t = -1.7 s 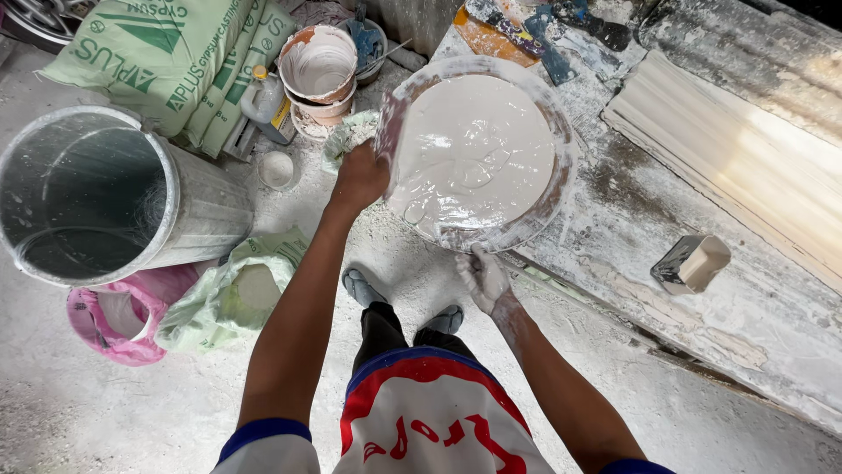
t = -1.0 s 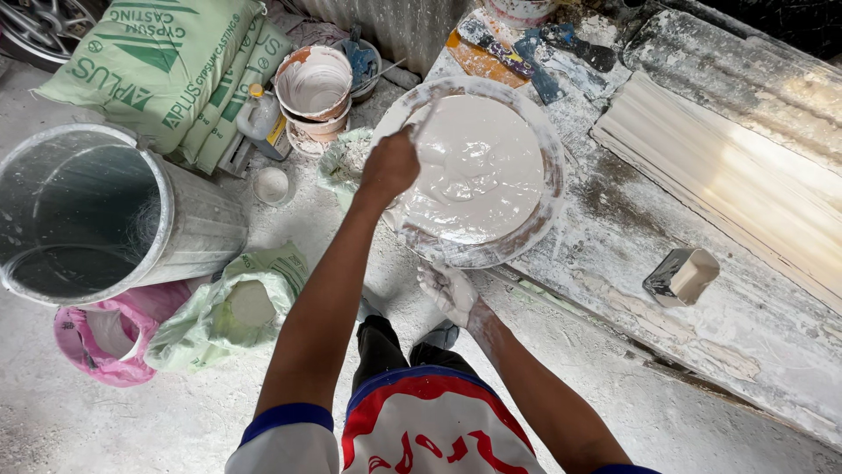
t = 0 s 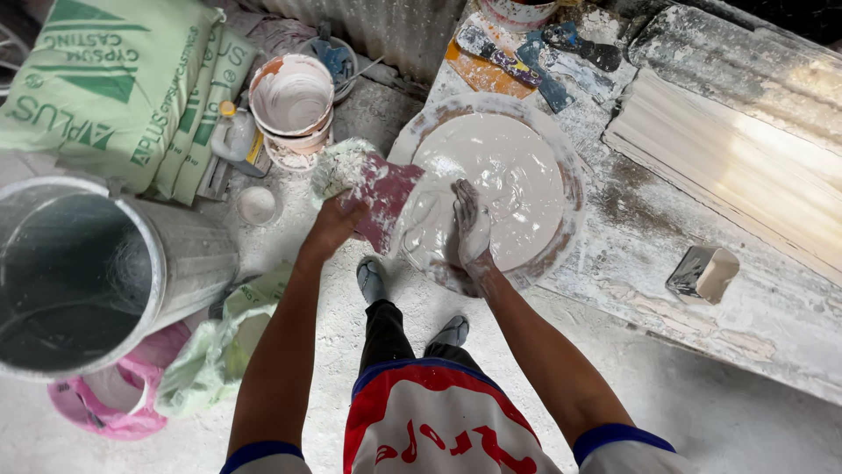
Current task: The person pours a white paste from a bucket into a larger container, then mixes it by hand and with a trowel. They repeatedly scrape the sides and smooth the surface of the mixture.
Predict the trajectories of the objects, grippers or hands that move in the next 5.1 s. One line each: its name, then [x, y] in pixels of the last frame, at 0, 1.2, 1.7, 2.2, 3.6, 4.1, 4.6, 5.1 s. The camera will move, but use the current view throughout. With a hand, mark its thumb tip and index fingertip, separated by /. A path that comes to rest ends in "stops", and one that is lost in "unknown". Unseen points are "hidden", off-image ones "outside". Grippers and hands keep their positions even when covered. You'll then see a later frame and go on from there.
maroon plastic scraper: [388, 204] [479, 145] [412, 137] [414, 145] [388, 133] [396, 121] [394, 151] [244, 150]
left hand: [366, 205]/[360, 192] [453, 161]/[451, 154] [393, 150]/[392, 145] [394, 155]/[393, 151] [372, 144]/[376, 142] [383, 149]/[384, 133] [340, 153]/[366, 143] [242, 156]/[240, 135]
right hand: [484, 201]/[465, 185] [555, 199]/[535, 207] [410, 240]/[427, 206] [444, 216]/[481, 184] [500, 177]/[491, 183] [475, 159]/[456, 178] [408, 133]/[397, 137] [348, 64]/[349, 82]

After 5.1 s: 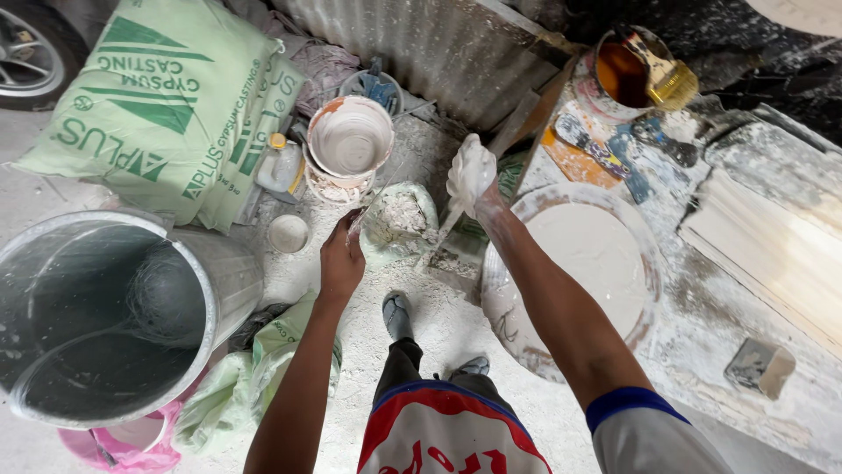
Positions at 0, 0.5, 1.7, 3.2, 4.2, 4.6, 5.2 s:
maroon plastic scraper: [358, 224] [393, 166] [463, 183] [458, 177] [390, 200] [337, 226] [341, 227]
left hand: [355, 230]/[355, 208] [393, 186]/[392, 176] [459, 201]/[463, 193] [455, 184]/[449, 168] [370, 221]/[381, 199] [329, 244]/[323, 232] [345, 248]/[346, 246]
right hand: [467, 145]/[466, 163] [448, 133]/[422, 132] [475, 132]/[481, 127] [495, 199]/[492, 190] [438, 173]/[441, 189] [432, 139]/[435, 156] [478, 158]/[472, 159]

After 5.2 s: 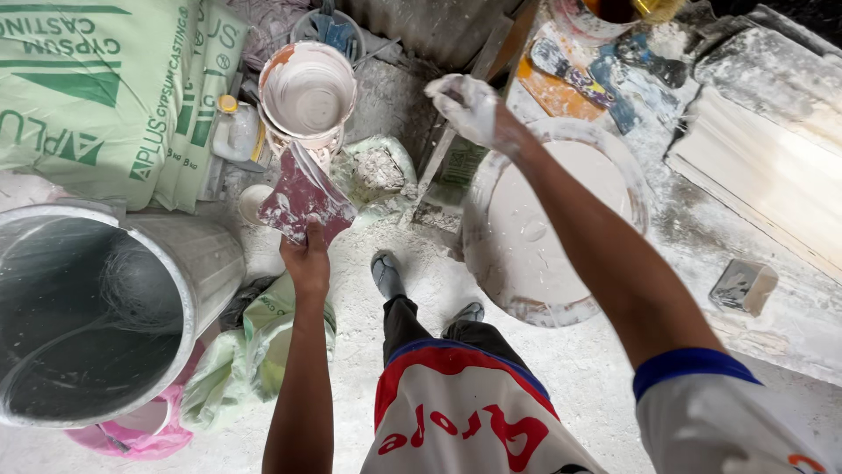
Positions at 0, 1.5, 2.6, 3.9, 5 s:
maroon plastic scraper: [307, 200] [530, 323] [530, 300] [519, 379] [529, 322]
round plaster-filled mold: [556, 220] [556, 220] [556, 220] [556, 220] [536, 228]
left hand: [315, 223]/[316, 220] [539, 345]/[530, 320] [514, 327]/[516, 302] [527, 403]/[506, 380] [536, 346]/[528, 322]
right hand: [445, 105]/[439, 107] [537, 311]/[530, 291] [532, 313]/[524, 296] [499, 294]/[480, 289] [632, 291]/[625, 293]

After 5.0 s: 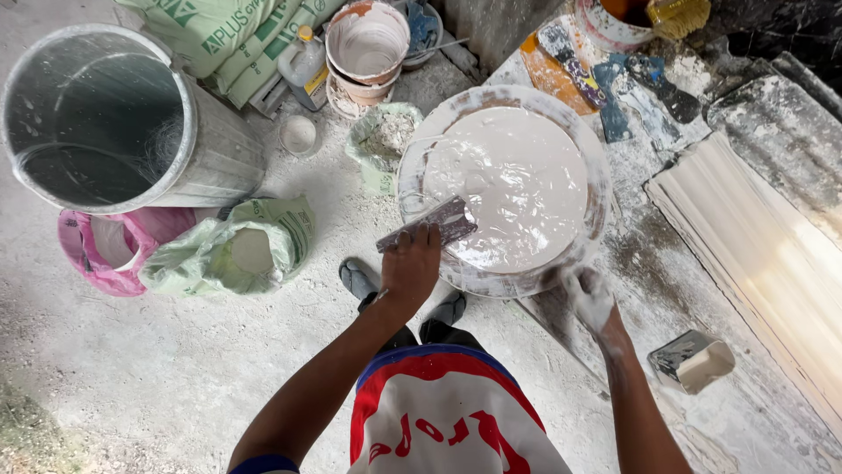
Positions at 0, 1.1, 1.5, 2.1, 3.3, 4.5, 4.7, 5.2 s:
maroon plastic scraper: [430, 226] [438, 212] [444, 232] [426, 191] [473, 287] [566, 410] [475, 342] [244, 181]
left hand: [428, 254]/[430, 226] [425, 232]/[430, 212] [435, 253]/[441, 232] [414, 213]/[421, 192] [452, 317]/[462, 287] [520, 406]/[558, 400] [465, 354]/[480, 349] [242, 201]/[251, 199]
right hand: [562, 270]/[560, 280] [545, 287]/[536, 301] [526, 294]/[517, 307] [514, 300]/[504, 307] [441, 292]/[451, 285] [614, 366]/[614, 366] [622, 324]/[623, 341] [461, 48]/[444, 70]

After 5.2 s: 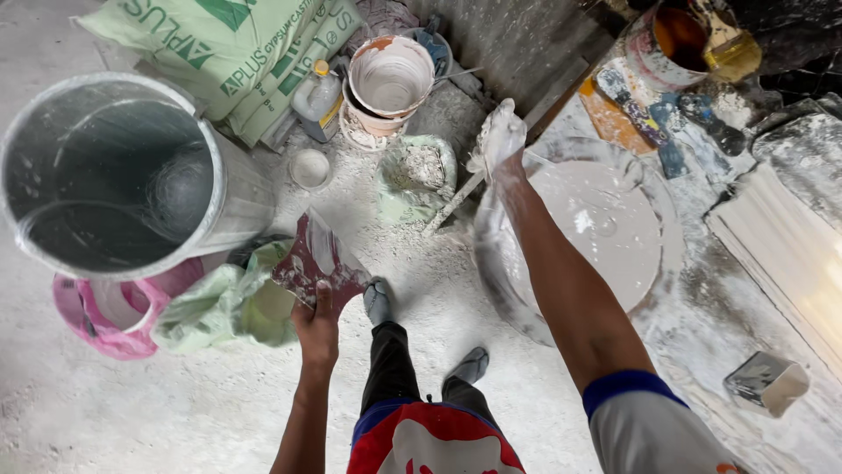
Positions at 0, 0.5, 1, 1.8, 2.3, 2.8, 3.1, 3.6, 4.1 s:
maroon plastic scraper: [320, 266] [336, 182] [396, 188] [396, 194] [398, 194] [408, 193] stops
left hand: [322, 287]/[328, 282] [332, 204]/[335, 204] [387, 206]/[389, 214] [385, 214]/[388, 216] [388, 214]/[391, 215] [396, 213]/[400, 215] stops
right hand: [512, 105]/[498, 128] [569, 157]/[572, 143] [530, 213]/[556, 185] [530, 236]/[540, 205] [537, 233]/[543, 211] [527, 244]/[526, 226] [557, 254]/[575, 235] [542, 229]/[545, 198] [581, 196]/[559, 190]

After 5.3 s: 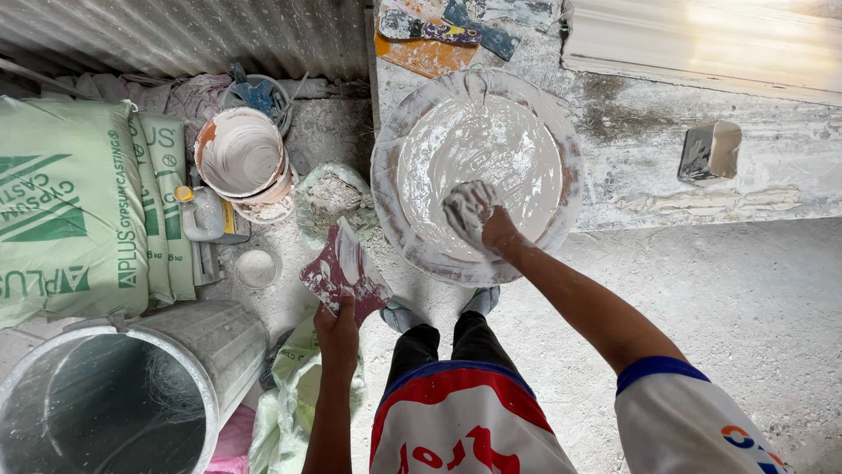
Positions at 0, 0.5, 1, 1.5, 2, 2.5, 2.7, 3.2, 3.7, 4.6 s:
maroon plastic scraper: [345, 273] [347, 275] [342, 276] [309, 277] [243, 328] [240, 277] [264, 244] [428, 144] [485, 82] [553, 111]
round plaster-filled mold: [478, 176] [478, 176] [478, 176] [478, 176] [478, 176] [478, 176] [478, 176] [457, 172] [449, 153] [449, 173]
left hand: [347, 294]/[352, 290] [352, 296]/[360, 298] [348, 297]/[354, 296] [317, 299]/[323, 299] [255, 348]/[261, 341] [251, 303]/[253, 298] [270, 265]/[274, 265] [423, 170]/[425, 171] [491, 121]/[484, 93] [555, 118]/[543, 106]
right hand: [462, 222]/[459, 210] [463, 187]/[459, 173] [482, 160]/[485, 166] [396, 149]/[394, 160] [297, 134]/[305, 149] [282, 107]/[300, 118] [423, 96]/[428, 107] [555, 157]/[562, 172] [562, 149]/[567, 166] [562, 137]/[565, 143]

